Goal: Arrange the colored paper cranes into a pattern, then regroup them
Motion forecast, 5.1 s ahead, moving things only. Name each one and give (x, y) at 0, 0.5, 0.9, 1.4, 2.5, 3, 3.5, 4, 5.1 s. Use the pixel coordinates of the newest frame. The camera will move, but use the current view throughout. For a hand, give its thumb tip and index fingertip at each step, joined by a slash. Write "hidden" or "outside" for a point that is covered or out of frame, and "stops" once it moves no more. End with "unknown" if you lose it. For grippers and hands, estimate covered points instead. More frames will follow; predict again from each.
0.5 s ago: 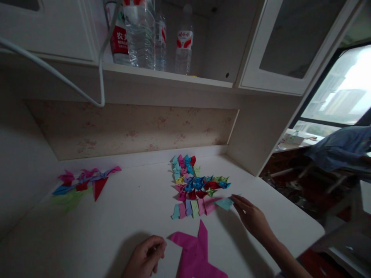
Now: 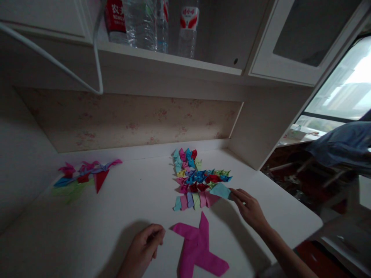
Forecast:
light blue folded paper triangle: (221, 191) (216, 197) stops
lavender paper crane: (101, 168) (101, 168) (101, 168) (101, 168) (101, 168) (104, 169) (105, 166) (136, 180) (202, 151)
left hand: (165, 229)/(165, 238) (165, 230)/(165, 237) (164, 229)/(165, 237) (166, 231)/(166, 239) (144, 214)/(147, 218) (105, 173)/(106, 170) (106, 167)/(107, 167) (134, 179)/(132, 171) (199, 150)/(201, 148)
right hand: (232, 196)/(226, 191) (224, 191)/(219, 193) (222, 194)/(217, 191) (224, 193)/(218, 187) (229, 198)/(225, 190) (234, 194)/(232, 189) (235, 191)/(233, 188) (235, 193)/(233, 190) (241, 184)/(238, 186)

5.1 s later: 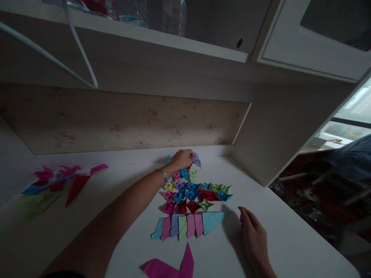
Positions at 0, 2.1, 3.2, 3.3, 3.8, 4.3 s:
magenta paper crane: (99, 168) (99, 168) (98, 171) (99, 172) (140, 197) (226, 211)
left hand: (192, 159)/(195, 157) (77, 241)/(85, 236) (79, 234)/(87, 231) (81, 234)/(88, 231) (82, 235)/(90, 231) (84, 236)/(91, 232)
right hand: (242, 210)/(238, 208) (170, 195)/(170, 195) (92, 176)/(96, 173) (94, 179)/(98, 176) (142, 210)/(141, 209) (235, 216)/(234, 214)

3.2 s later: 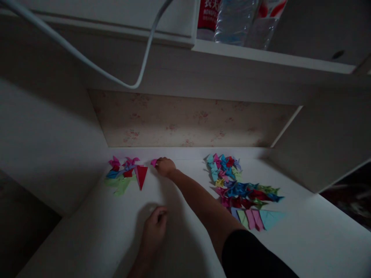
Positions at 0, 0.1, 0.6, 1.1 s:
magenta paper crane: (154, 163) (157, 164) (204, 189) (286, 210)
right hand: (155, 167)/(156, 165) (158, 170)/(159, 168) (215, 199)/(212, 198) (302, 216)/(297, 214)

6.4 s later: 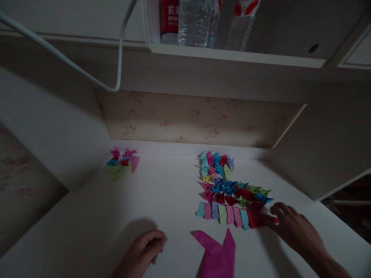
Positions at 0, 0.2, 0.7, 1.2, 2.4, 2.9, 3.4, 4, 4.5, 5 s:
pink folded paper triangle: (135, 163) (135, 163) (135, 163) hidden (180, 199) (223, 219) (236, 232) (271, 221) stops
left hand: (163, 230)/(164, 235) (152, 200)/(154, 203) (142, 173)/(143, 174) unknown

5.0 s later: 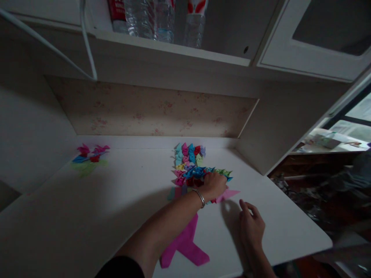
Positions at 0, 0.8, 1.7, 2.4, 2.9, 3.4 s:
red paper crane: (94, 159) (94, 159) (92, 159) (96, 163) (131, 193) (145, 203)
left hand: (229, 188)/(225, 186) (118, 193)/(109, 204) (123, 200)/(126, 207) (122, 191)/(120, 202) (123, 194)/(126, 202) (140, 197)/(145, 201)

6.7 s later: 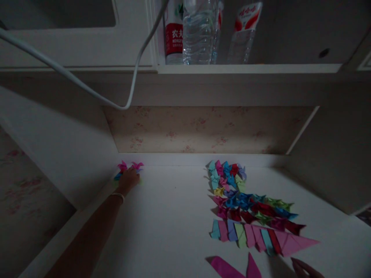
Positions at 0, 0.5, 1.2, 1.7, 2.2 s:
lavender paper crane: (138, 171) (143, 183) (175, 230) (176, 226) (176, 229)
left hand: (138, 173)/(137, 171) (136, 182)/(138, 181) (175, 221)/(173, 217) (168, 222)/(175, 231) (171, 213)/(176, 212)

